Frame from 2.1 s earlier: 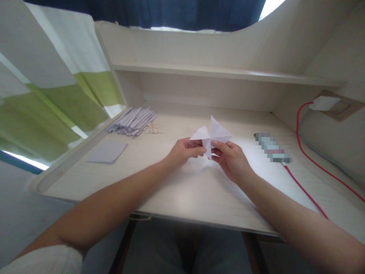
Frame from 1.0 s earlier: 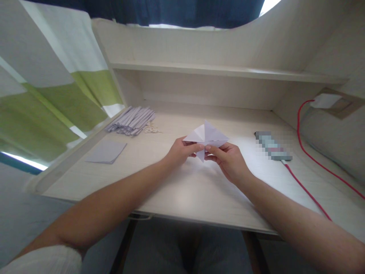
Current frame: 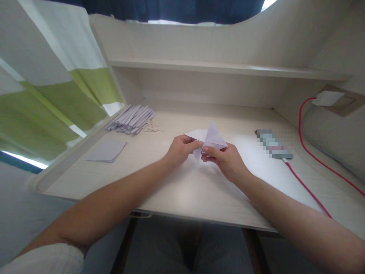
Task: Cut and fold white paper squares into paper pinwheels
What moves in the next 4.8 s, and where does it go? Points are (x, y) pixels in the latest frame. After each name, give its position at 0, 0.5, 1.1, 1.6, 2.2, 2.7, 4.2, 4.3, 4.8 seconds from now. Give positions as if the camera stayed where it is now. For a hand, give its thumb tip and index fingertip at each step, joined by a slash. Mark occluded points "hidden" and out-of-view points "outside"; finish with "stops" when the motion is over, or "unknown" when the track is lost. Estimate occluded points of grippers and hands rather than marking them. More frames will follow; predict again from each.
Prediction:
left hand: (205, 144)/(203, 148) (206, 145)/(203, 150) (200, 147)/(200, 147) (197, 147)/(199, 146) (203, 151)/(203, 152) (204, 151)/(199, 155) (208, 153)/(204, 154) (207, 152)/(204, 154) (203, 149)/(201, 152)
right hand: (203, 148)/(203, 148) (203, 149)/(204, 149) (223, 139)/(220, 134) (215, 146)/(211, 144) (210, 147)/(211, 149) (209, 149)/(210, 152) (209, 150)/(210, 154) (209, 150)/(210, 154) (210, 147)/(219, 128)

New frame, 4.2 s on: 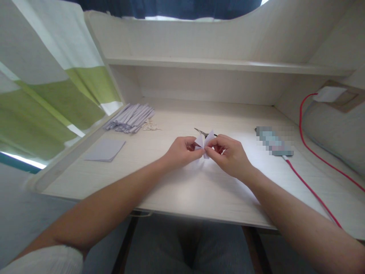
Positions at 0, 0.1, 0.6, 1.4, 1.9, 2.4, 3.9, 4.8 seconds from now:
white paper pinwheel: (204, 143) (204, 143) (203, 140) (204, 143) (200, 153) (201, 153) (205, 151) (206, 152)
left hand: (206, 151)/(202, 152) (206, 150)/(202, 152) (202, 147)/(199, 150) (205, 151)/(203, 151) (200, 140)/(198, 141) (201, 146)/(198, 143) (198, 145)/(205, 145) (199, 149)/(201, 150)
right hand: (207, 149)/(209, 152) (207, 149)/(208, 152) (209, 145)/(217, 126) (204, 149)/(203, 150) (204, 156)/(206, 160) (204, 156)/(205, 160) (205, 152)/(205, 153) (203, 151)/(205, 155)

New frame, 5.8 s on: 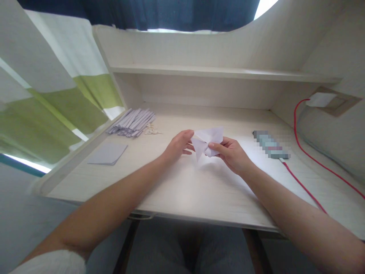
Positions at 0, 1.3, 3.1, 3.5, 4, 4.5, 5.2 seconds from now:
white paper pinwheel: (206, 143) (224, 163) hidden (234, 60) stops
white paper square: (108, 154) (108, 154) (108, 154) (108, 154) (107, 153) (200, 56) (232, 26)
left hand: (195, 133)/(195, 134) (224, 195)/(228, 195) (121, 153)/(117, 148) (113, 155)/(111, 153) (102, 155)/(103, 156) (171, 82)/(180, 73) (215, 41)/(212, 43)
right hand: (209, 145)/(207, 144) (234, 158)/(228, 154) unknown

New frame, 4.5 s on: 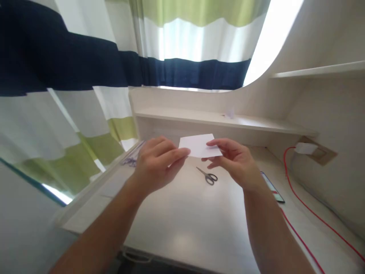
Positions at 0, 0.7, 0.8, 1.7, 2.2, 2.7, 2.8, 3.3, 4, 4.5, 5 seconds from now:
white paper square: (199, 146) (216, 135) (217, 136) (218, 156) (225, 156) (227, 157) (226, 157) (227, 158) (222, 154) (217, 148) (214, 144)
left hand: (181, 158)/(187, 156) (208, 137)/(206, 139) (207, 138)/(204, 139) (217, 145)/(218, 146) (222, 144)/(226, 145) (223, 147)/(226, 148) (223, 148)/(226, 149) (223, 149)/(224, 151) (218, 143)/(217, 149) (214, 138)/(211, 148) (210, 135)/(207, 145)
right hand: (206, 159)/(204, 146) (230, 139)/(229, 138) (229, 139)/(231, 137) (230, 146)/(227, 136) (235, 141)/(230, 147) (237, 142)/(231, 146) (237, 141)/(232, 144) (237, 140)/(234, 143) (228, 143)/(223, 148) (224, 146)/(219, 154) (221, 150)/(218, 160)

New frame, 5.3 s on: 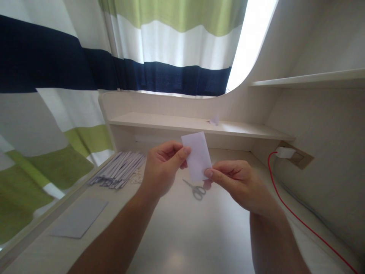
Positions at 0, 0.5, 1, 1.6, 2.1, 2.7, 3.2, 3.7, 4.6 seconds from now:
white paper square: (197, 156) (206, 174) (202, 167) (203, 166) (205, 171) (205, 154) (200, 166) (200, 166) (203, 167)
left hand: (191, 147)/(187, 159) (204, 164)/(201, 172) (199, 157)/(195, 166) (201, 160)/(201, 157) (193, 166)/(201, 162) (191, 159)/(202, 156) (200, 158)/(200, 157) (199, 158)/(199, 158) (205, 161)/(203, 165)
right hand: (206, 171)/(204, 186) (214, 156)/(212, 164) (209, 163)/(206, 165) (211, 162)/(212, 159) (216, 163)/(214, 162) (216, 157)/(211, 162) (209, 166)/(207, 171) (209, 165)/(206, 168) (209, 166)/(207, 166)

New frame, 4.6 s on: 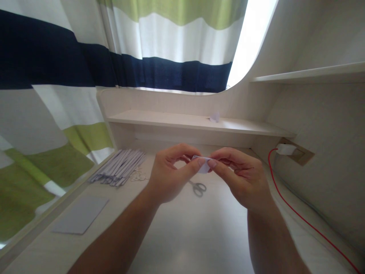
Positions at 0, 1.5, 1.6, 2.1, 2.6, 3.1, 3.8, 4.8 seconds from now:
white paper square: (203, 164) (205, 163) (205, 163) (204, 163) (204, 163) (204, 163) (207, 160) (208, 156)
left hand: (206, 159)/(204, 162) (203, 158)/(201, 159) (202, 157)/(201, 159) (202, 157)/(202, 157) (202, 158)/(202, 158) (203, 161)/(203, 160) (202, 157)/(198, 166) (203, 167)/(204, 147)
right hand: (210, 163)/(208, 163) (211, 161)/(210, 159) (211, 162)/(211, 158) (211, 162)/(212, 159) (211, 161)/(212, 160) (211, 160)/(212, 161) (214, 155)/(217, 157) (216, 150)/(217, 155)

